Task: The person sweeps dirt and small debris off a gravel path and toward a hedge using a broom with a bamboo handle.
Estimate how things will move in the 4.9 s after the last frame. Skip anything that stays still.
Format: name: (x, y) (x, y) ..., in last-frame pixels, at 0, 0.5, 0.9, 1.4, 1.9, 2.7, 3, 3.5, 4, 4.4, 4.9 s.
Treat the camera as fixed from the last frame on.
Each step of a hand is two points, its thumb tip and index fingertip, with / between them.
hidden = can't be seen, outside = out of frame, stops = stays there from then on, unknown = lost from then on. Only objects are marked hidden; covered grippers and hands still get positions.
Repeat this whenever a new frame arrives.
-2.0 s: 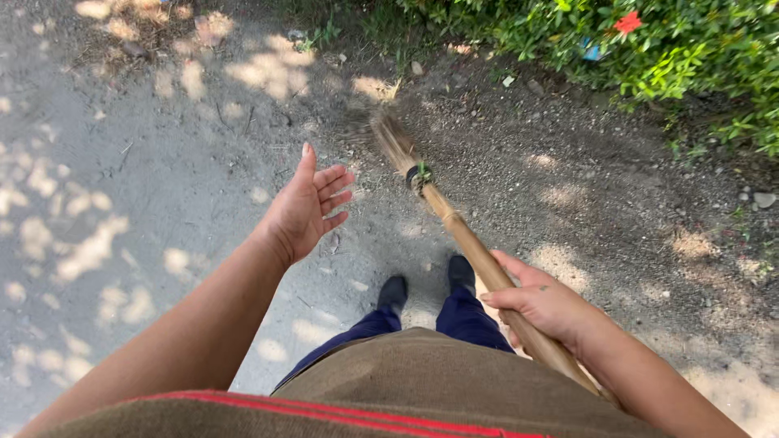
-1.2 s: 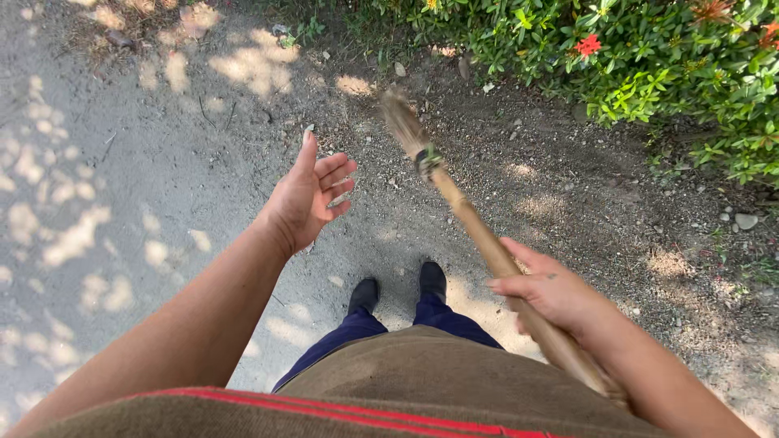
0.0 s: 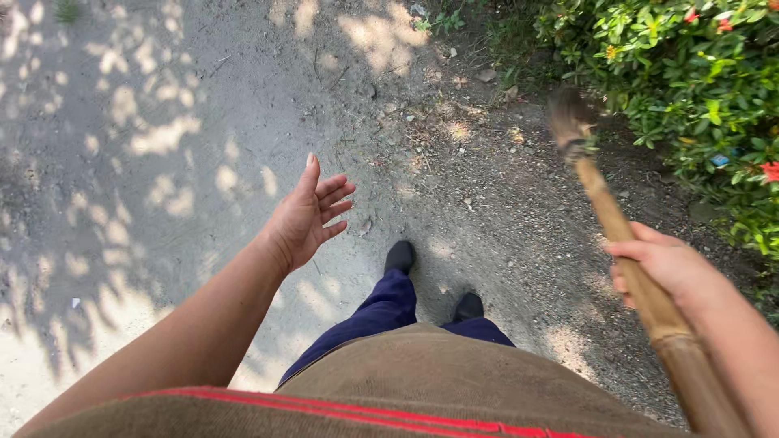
broom with bamboo handle: (628, 251) (609, 263) (407, 237) (494, 374) outside outside outside outside outside outside outside
left hand: (311, 157)/(346, 178) (297, 93)/(339, 126) (282, 106)/(322, 139) (240, 172)/(294, 191) (208, 299)/(268, 302) (41, 294)/(116, 296) (43, 335)/(120, 335) (30, 422)/(112, 408) outside (54, 400)/(129, 387) (72, 290)/(147, 300)
right hand: (607, 251)/(607, 229) (583, 271)/(600, 246) (394, 270)/(432, 244) (479, 390)/(490, 362) outside outside outside outside outside outside outside

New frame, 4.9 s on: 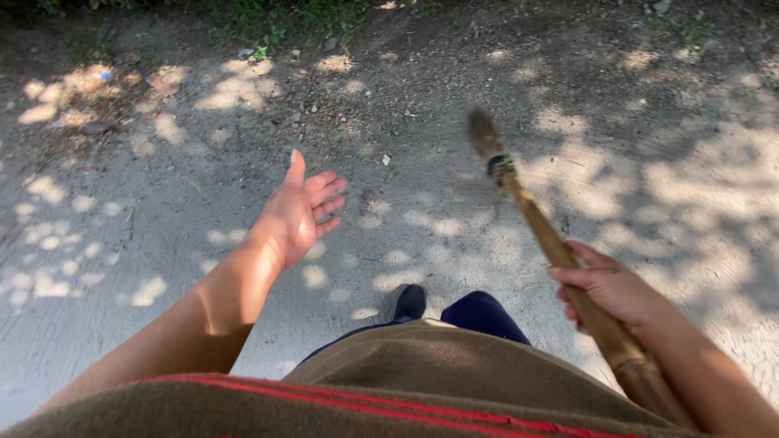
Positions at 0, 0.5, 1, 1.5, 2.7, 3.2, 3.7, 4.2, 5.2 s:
broom with bamboo handle: (564, 262) (485, 180) (636, 118) (516, 132) (537, 63) (466, 39) outside outside outside
left hand: (294, 154)/(335, 175) (273, 123)/(314, 151) (335, 83)/(367, 115) (349, 62)/(376, 100) outside/(355, 41) outside/(306, 22) outside/(264, 7) outside outside
right hand: (554, 271)/(564, 246) (486, 197)/(488, 177) (626, 124)/(624, 114) (509, 137)/(507, 120) (519, 63)/(516, 52) (473, 49)/(471, 47) outside outside outside

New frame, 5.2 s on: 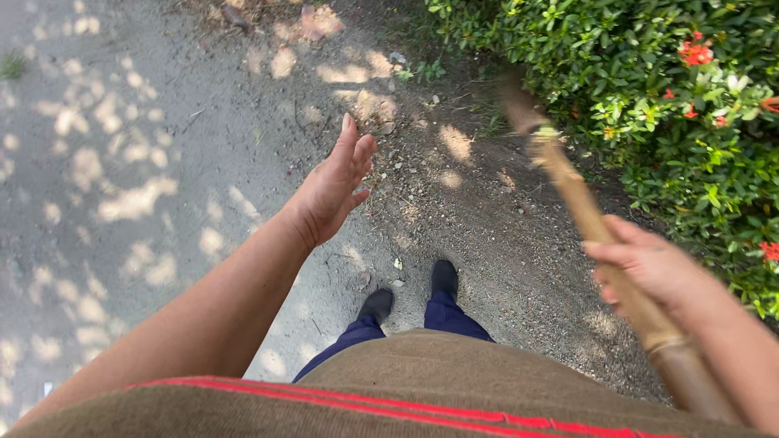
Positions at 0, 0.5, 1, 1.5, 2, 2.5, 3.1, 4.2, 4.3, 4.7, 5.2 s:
broom with bamboo handle: (604, 246) (542, 218) (526, 205) (552, 182) (578, 186) (510, 211) (554, 234) (418, 237) (411, 232) (453, 191) (529, 293)
left hand: (346, 121)/(368, 139) (348, 113)/(365, 134) (342, 61)/(359, 90) (273, 93)/(304, 118) (271, 90)/(312, 111) (292, 78)/(336, 104) (289, 91)/(335, 114) (204, 164)/(270, 168) (185, 180)/(255, 177) (187, 317)/(243, 276) outside
right hand: (589, 248)/(598, 220) (520, 220)/(533, 189) (506, 202)/(517, 174) (528, 186)/(526, 168) (560, 197)/(577, 169) (495, 228)/(517, 202) (544, 248)/(570, 229) (414, 272)/(435, 232) (412, 269)/(432, 224) (465, 212)/(455, 178) (573, 286)/(527, 260)

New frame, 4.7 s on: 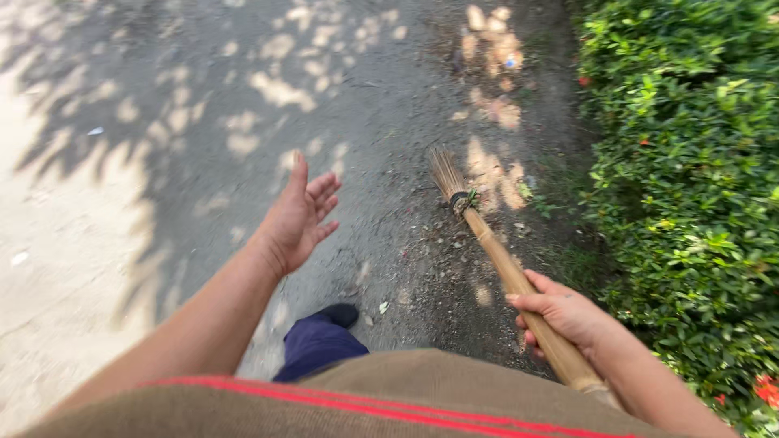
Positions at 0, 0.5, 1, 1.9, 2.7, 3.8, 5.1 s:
broom with bamboo handle: (511, 275) (493, 400) outside (469, 434) outside outside outside
left hand: (294, 155)/(330, 177) outside/(320, 426) outside (491, 428)/(480, 431) outside outside outside
right hand: (509, 294)/(518, 272) (535, 427)/(513, 378) outside (709, 361)/(679, 364) (606, 415)/(585, 413) outside/(572, 433) (654, 334)/(628, 333)

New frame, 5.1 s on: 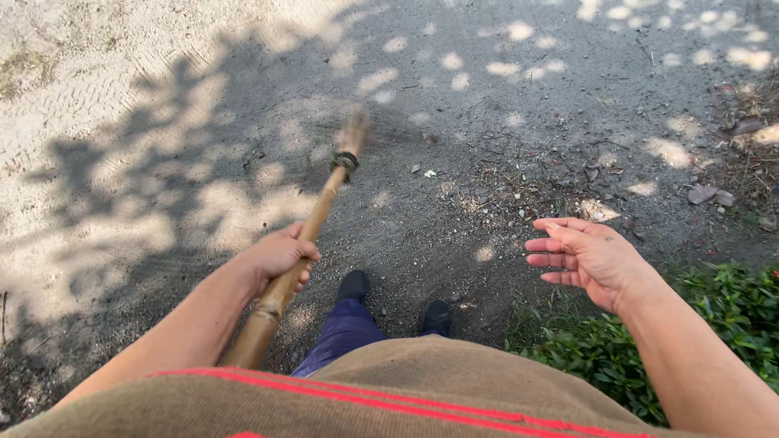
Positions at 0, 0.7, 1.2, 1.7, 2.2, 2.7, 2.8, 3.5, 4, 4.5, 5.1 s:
broom with bamboo handle: (307, 237) (345, 202) (364, 143) (373, 149) (320, 65) (501, 75) (495, 59) (573, 38) outside outside outside
left hand: (319, 256)/(321, 230) (358, 222)/(358, 206) (364, 170)/(372, 153) (367, 171)/(382, 156) (339, 67)/(342, 57) (498, 99)/(503, 86) (495, 78)/(498, 67) (581, 47)/(577, 41) outside outside outside
right hand: (551, 223)/(537, 223) (634, 235)/(613, 234) (581, 96)/(568, 108) (540, 91)/(531, 103) (594, 107)/(580, 118) outside/(670, 14) (717, 7)/(691, 24) outside/(760, 31) outside outside outside

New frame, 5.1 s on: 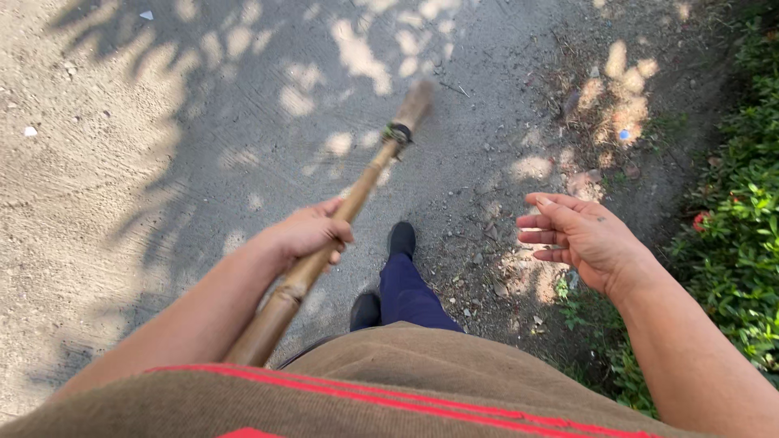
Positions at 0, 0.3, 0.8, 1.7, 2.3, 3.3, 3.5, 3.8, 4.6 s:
broom with bamboo handle: (341, 221) (283, 139) (448, 118) outside outside outside outside outside outside
left hand: (351, 238)/(352, 201) (309, 133)/(307, 116) (452, 136)/(451, 111) outside outside outside outside outside outside
right hand: (543, 203)/(528, 201) (559, 163)/(544, 164) (601, 68)/(581, 76) outside outside outside outside outside outside

